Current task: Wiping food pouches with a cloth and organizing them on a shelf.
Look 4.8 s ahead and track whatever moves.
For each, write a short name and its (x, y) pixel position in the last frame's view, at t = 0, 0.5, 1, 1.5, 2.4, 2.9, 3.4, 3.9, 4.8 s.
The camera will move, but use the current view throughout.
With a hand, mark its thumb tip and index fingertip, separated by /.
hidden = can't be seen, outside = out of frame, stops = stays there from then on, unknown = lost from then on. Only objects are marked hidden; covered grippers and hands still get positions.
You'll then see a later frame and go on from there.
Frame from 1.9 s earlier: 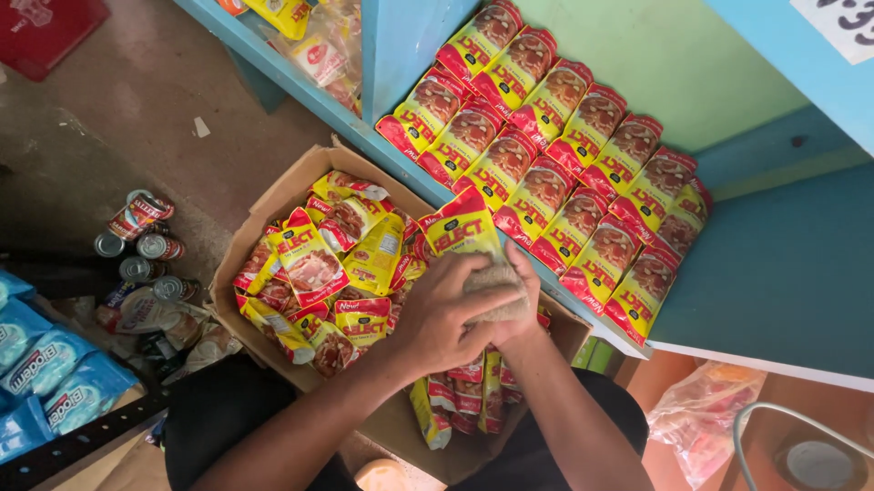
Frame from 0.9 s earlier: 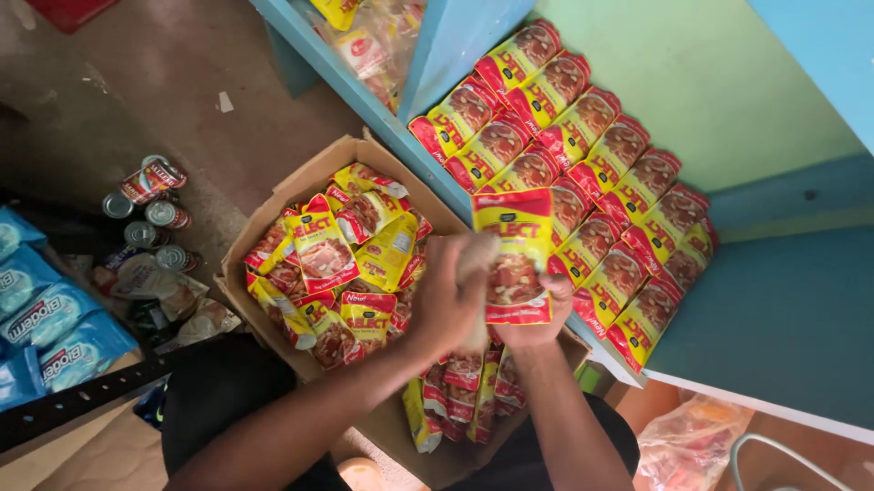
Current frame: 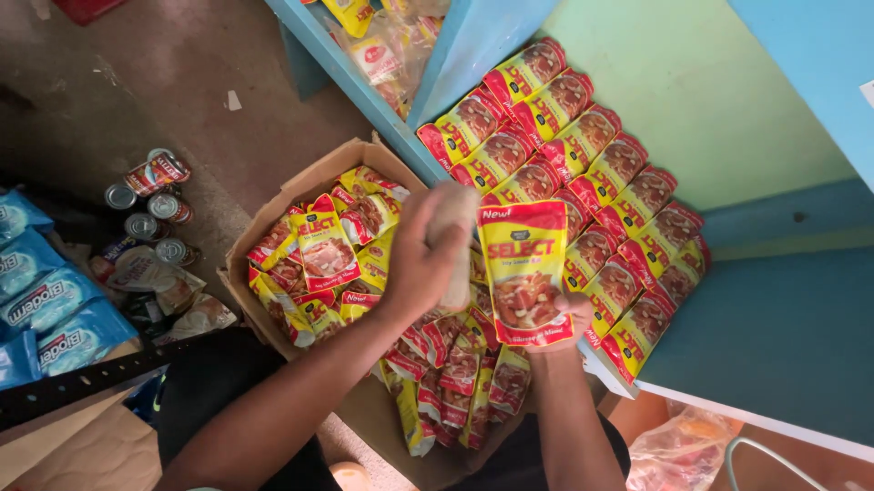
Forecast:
yellow and red Select sauce pouch: (526, 273) (502, 310) (493, 327) (486, 339) (488, 282) (491, 237) (510, 248) (498, 223) (490, 230)
beige striped wiping cloth: (453, 243) (491, 247) (501, 259) (507, 262) (453, 280) (527, 286) (473, 220) (517, 269) (501, 271)
left hand: (457, 227)/(448, 187) (483, 270)/(510, 242) (492, 280)/(519, 256) (501, 287)/(525, 264) (487, 256)/(484, 229) (506, 304)/(524, 262) (465, 223)/(479, 181) (505, 289)/(520, 252) (500, 293)/(505, 260)
right hand: (562, 303)/(524, 241) (518, 325)/(481, 286) (508, 307)/(479, 284) (497, 308)/(476, 284) (521, 249)/(537, 223) (545, 254)/(503, 237) (576, 267)/(504, 227) (566, 260)/(503, 232) (550, 260)/(491, 242)

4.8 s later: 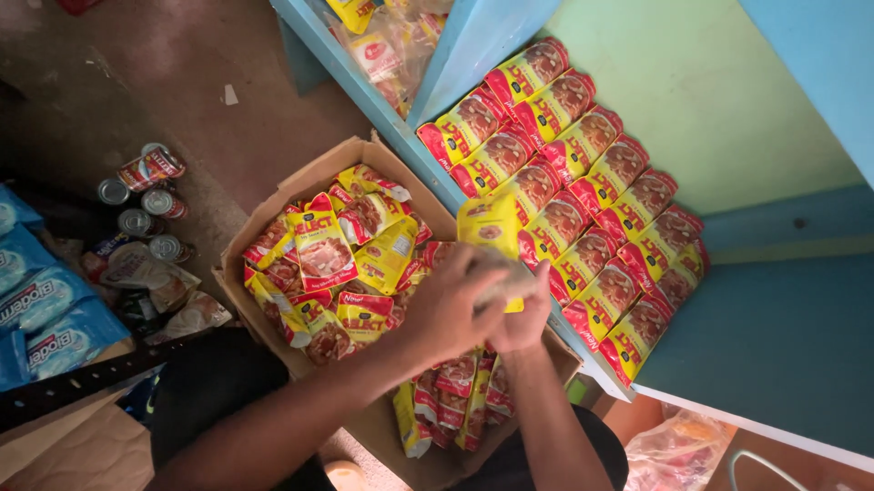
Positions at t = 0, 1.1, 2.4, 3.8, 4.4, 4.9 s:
yellow and red Select sauce pouch: (492, 235) (509, 261) (525, 267) (498, 276) (519, 271) (479, 288)
beige striped wiping cloth: (503, 277) (459, 262) (470, 266) (460, 251) (472, 275) (478, 245)
left hand: (501, 299)/(507, 266) (458, 229)/(457, 206) (480, 246)/(470, 208) (474, 234)/(464, 196) (488, 261)/(479, 224) (484, 248)/(482, 203)
right hand: (551, 266)/(492, 247) (536, 285)/(504, 245) (512, 275)/(517, 241) (494, 280)/(491, 243) (525, 273)/(521, 238) (502, 260)/(471, 251)

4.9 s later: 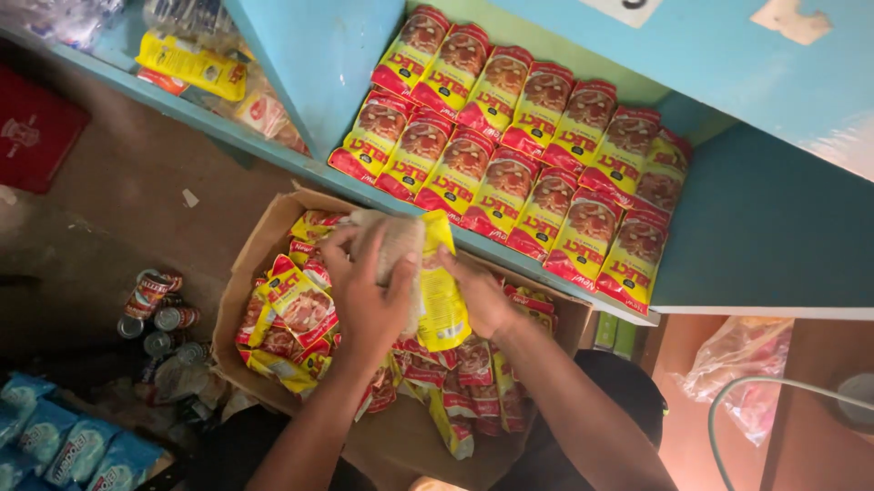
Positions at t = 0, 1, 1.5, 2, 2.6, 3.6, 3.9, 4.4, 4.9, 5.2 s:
yellow and red Select sauce pouch: (440, 284) (436, 275) (447, 266) (447, 315) (440, 302) (430, 281) (436, 284) (506, 218) (495, 217) (491, 221)
beige striped wiping cloth: (396, 259) (433, 282) (437, 289) (410, 273) (396, 275) (364, 268) (382, 270) (436, 310) (432, 316) (431, 315)
left hand: (405, 258)/(376, 223) (439, 288)/(429, 254) (448, 292)/(433, 260) (418, 272)/(399, 239) (406, 258)/(382, 224) (349, 241)/(340, 216) (370, 243)/(357, 224) (445, 281)/(425, 258) (436, 278)/(420, 267) (425, 267)/(427, 262)
right hand: (444, 249)/(417, 254) (461, 234)/(415, 243) (473, 229)/(425, 234) (422, 310)/(408, 261) (419, 314)/(400, 276) (427, 282)/(413, 255) (429, 273)/(412, 252) (521, 207)/(511, 188) (489, 220)/(480, 200) (489, 220)/(478, 205)

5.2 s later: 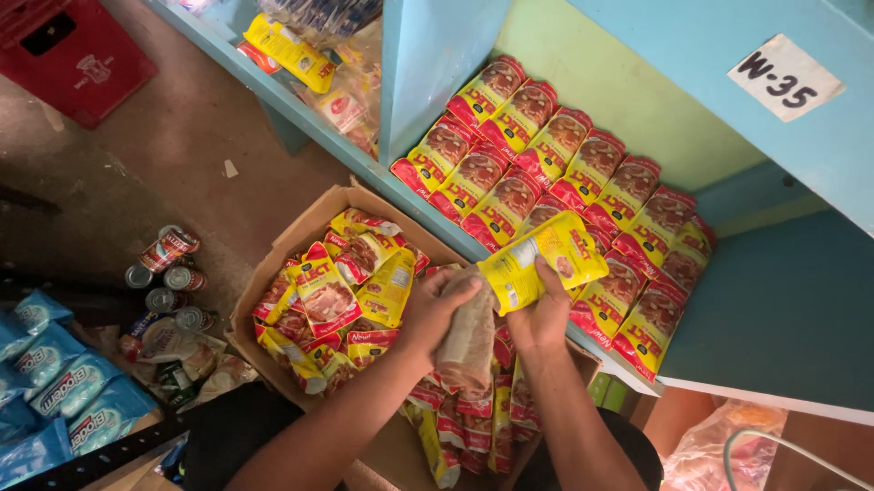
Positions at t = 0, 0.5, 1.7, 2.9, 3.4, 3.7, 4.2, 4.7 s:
yellow and red Select sauce pouch: (542, 262) (543, 264) (533, 259) (513, 274) (511, 287) (523, 291) (520, 280) (485, 324)
beige striped wiping cloth: (467, 331) (467, 323) (459, 329) (465, 314) (474, 321) (445, 275) (516, 318) (478, 291)
left hand: (477, 284)/(476, 281) (482, 293)/(472, 271) (485, 306)/(483, 281) (464, 271)/(481, 253) (476, 290)/(488, 267) (433, 247)/(452, 226) (513, 331)/(526, 305) (481, 285)/(481, 258)
right hand: (541, 261)/(533, 244) (538, 264)/(534, 245) (519, 268)/(522, 246) (524, 265)/(531, 243) (533, 260)/(533, 236) (509, 263)/(471, 253) (541, 260)/(494, 245) (499, 273)/(464, 275)

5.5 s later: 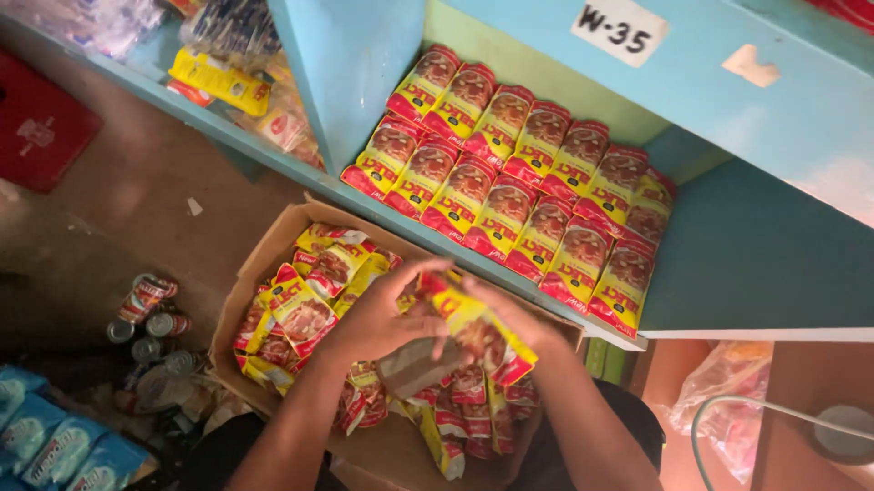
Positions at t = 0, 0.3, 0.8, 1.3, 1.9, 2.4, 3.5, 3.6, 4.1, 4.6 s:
yellow and red Select sauce pouch: (474, 325) (452, 303) (465, 292) (488, 303) (475, 311) (487, 308) (605, 264) (598, 264) (611, 239) (628, 191)
left hand: (448, 320)/(441, 260) (422, 280)/(424, 278) (433, 275)/(442, 272) (466, 316)/(471, 293) (477, 340)/(479, 310) (476, 330)/(482, 311) (592, 290)/(588, 280) (580, 286)/(577, 282) (595, 263)/(592, 244) (638, 241)/(622, 200)
right hand: (472, 270)/(428, 281) (487, 251)/(426, 282) (479, 274)/(486, 261) (518, 261)/(529, 251) (496, 302)/(506, 296) (525, 273)/(532, 272) (623, 233)/(623, 216) (616, 241)/(612, 229) (626, 215)/(625, 202) (637, 180)/(658, 156)

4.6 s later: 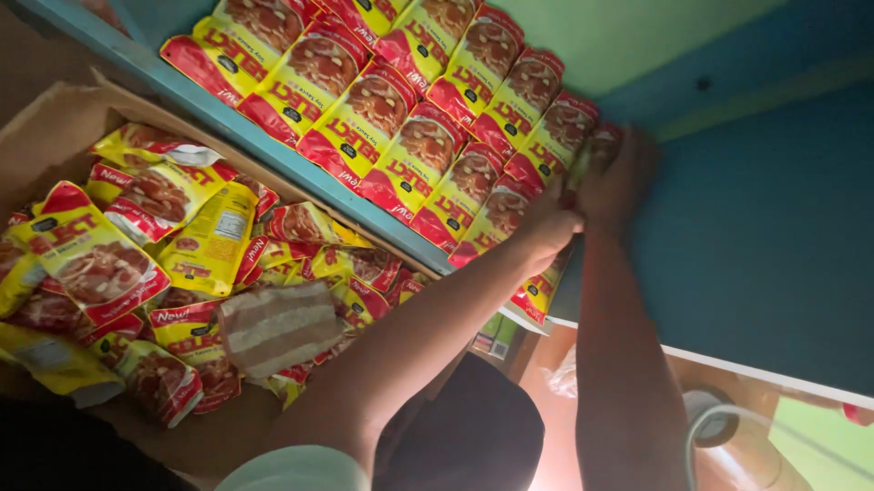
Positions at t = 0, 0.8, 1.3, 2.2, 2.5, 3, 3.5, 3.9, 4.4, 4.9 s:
yellow and red Select sauce pouch: (587, 164) (591, 159) (604, 183) stops
beige striped wiping cloth: (280, 327) (280, 327) (309, 347) (205, 327) (184, 315) (167, 294) (185, 310) (163, 257) (166, 272) (166, 296)
left hand: (583, 228)/(578, 174) (515, 247)/(530, 218) (340, 303)/(340, 277) (228, 246)/(261, 224) (204, 226)/(245, 211) (148, 213)/(225, 190) (224, 221)/(251, 200) (194, 198)/(211, 185) (190, 196)/(211, 182) (220, 220)/(261, 210)
right hand: (600, 152)/(631, 127) (579, 161)/(603, 130) (393, 253)/(418, 203) (269, 261)/(303, 197) (248, 255)/(276, 233) (232, 277)/(253, 240) (223, 329)/(218, 290) (248, 297)/(258, 271) (278, 271)/(258, 266) (241, 300)/(249, 266)

